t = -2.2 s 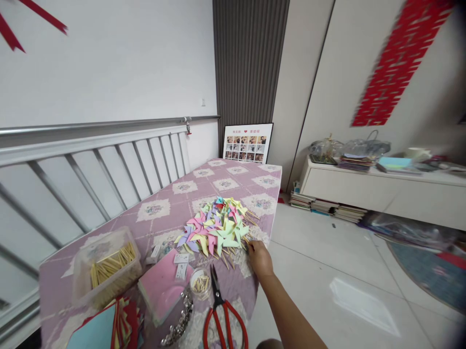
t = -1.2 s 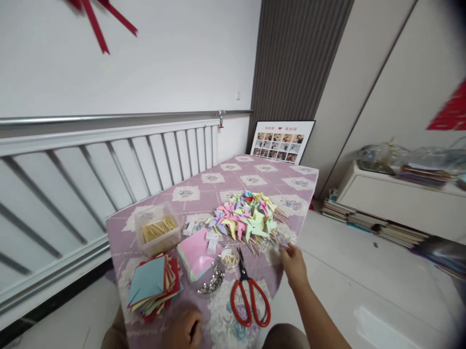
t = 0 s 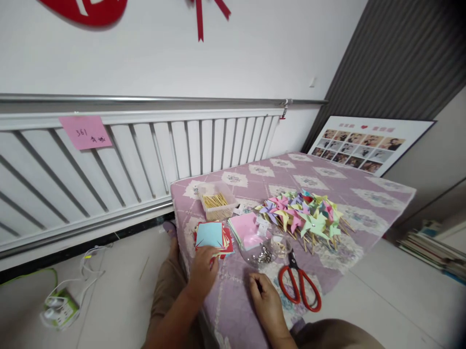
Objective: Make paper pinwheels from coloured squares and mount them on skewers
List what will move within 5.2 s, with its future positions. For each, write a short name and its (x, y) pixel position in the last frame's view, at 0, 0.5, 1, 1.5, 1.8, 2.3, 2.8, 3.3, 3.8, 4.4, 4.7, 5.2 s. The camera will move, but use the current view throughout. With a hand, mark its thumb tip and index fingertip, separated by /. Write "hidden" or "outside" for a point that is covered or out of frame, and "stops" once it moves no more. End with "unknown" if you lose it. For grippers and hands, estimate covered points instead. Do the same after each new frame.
light blue paper square: (210, 235) (210, 235) (213, 234) (213, 234) (213, 234) (213, 233) (213, 232) (220, 239) (244, 290) (247, 288) (247, 287) (235, 280)
left hand: (215, 258)/(220, 255) (209, 249)/(212, 233) (211, 240)/(213, 237) (210, 242)/(212, 238) (209, 245)/(212, 238) (210, 240)/(213, 239) (205, 236)/(211, 235) (207, 245)/(213, 240) (236, 291)/(242, 283) (230, 275)/(236, 274) (240, 287)/(242, 281) (234, 277)/(233, 271)
right hand: (252, 279)/(248, 281) (251, 281)/(247, 281) (251, 281)/(247, 282) (251, 280)/(247, 282) (250, 281)/(247, 282) (251, 280)/(247, 282) (251, 280)/(247, 282) (250, 279)/(246, 280) (249, 285)/(246, 281) (254, 283)/(252, 282) (254, 283)/(252, 282) (275, 287)/(271, 288)

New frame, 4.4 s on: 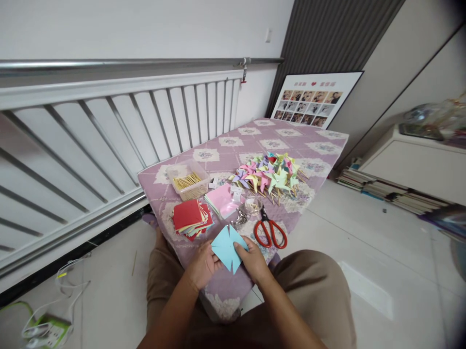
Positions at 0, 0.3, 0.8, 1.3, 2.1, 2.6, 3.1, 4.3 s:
light blue paper square: (229, 248) (229, 247) (218, 245) (218, 245) (217, 240) (214, 235) (215, 237) (216, 239)
red-handled scissors: (267, 225) (267, 225) (267, 225) (267, 226) (273, 274) hidden hidden (240, 292)
left hand: (211, 243)/(218, 240) (221, 251)/(224, 244) (215, 243)/(215, 239) (214, 245)/(214, 240) (212, 239)/(212, 235) (210, 235)/(209, 230) (210, 236)/(211, 232) (213, 238)/(214, 235)
right hand: (234, 242)/(232, 242) (234, 243)/(232, 242) (252, 240)/(249, 241) (267, 235)/(267, 226) (268, 276)/(260, 269) unknown

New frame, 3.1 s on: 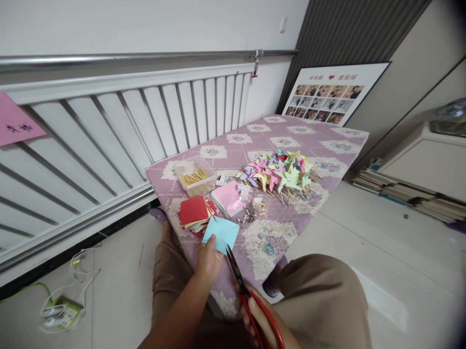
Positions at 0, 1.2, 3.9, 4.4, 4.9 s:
light blue paper square: (221, 235) (223, 236) (239, 274) (243, 256) (234, 247)
red-handled scissors: hidden (247, 293) (263, 268) (271, 261) (275, 263)
left hand: (217, 233)/(217, 229) (219, 236)/(220, 232) (226, 253)/(226, 248) (233, 264)/(241, 256) (231, 247)/(232, 241)

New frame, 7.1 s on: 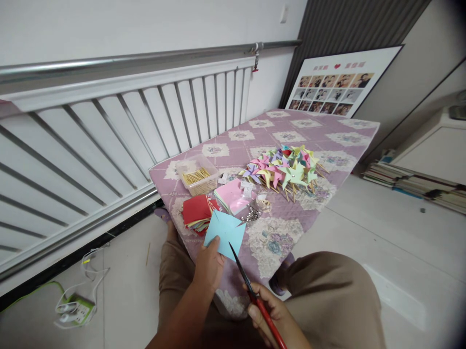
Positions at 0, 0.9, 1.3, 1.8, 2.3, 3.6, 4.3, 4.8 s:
light blue paper square: (225, 235) (225, 234) (221, 231) (225, 262) (231, 273) (212, 236) (215, 238) (215, 238)
red-handled scissors: (253, 298) (254, 297) (254, 299) (275, 270) (257, 267) hidden (247, 295) (246, 292)
left hand: (220, 235)/(220, 230) (220, 236)/(219, 230) (215, 234)/(213, 227) (215, 255)/(220, 254) (216, 261)/(225, 268) (209, 237)/(208, 232) (212, 238)/(211, 233) (212, 240)/(212, 236)
right hand: (248, 302)/(240, 289) (246, 303)/(241, 292) (255, 316)/(243, 290) (268, 272)/(262, 257) (240, 267)/(244, 253) unknown

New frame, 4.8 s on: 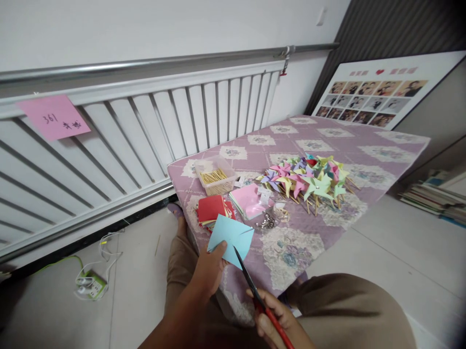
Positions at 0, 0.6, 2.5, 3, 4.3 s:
light blue paper square: (232, 240) (231, 241) (243, 269) (246, 260) (219, 236)
red-handled scissors: (259, 301) (259, 302) (273, 274) (277, 270) (247, 304)
right hand: (258, 311)/(247, 293) (253, 316)/(245, 295) (255, 271)/(260, 252) (260, 265)/(267, 250) (246, 314)/(236, 292)

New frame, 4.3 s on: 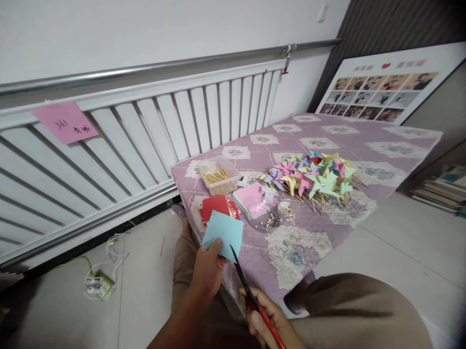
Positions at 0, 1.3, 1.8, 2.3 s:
red-handled scissors: (253, 302) (254, 297) (254, 295) (289, 290)
right hand: (252, 312)/(242, 291) (250, 306)/(240, 288) (252, 309)/(240, 288) (285, 300)/(271, 278)

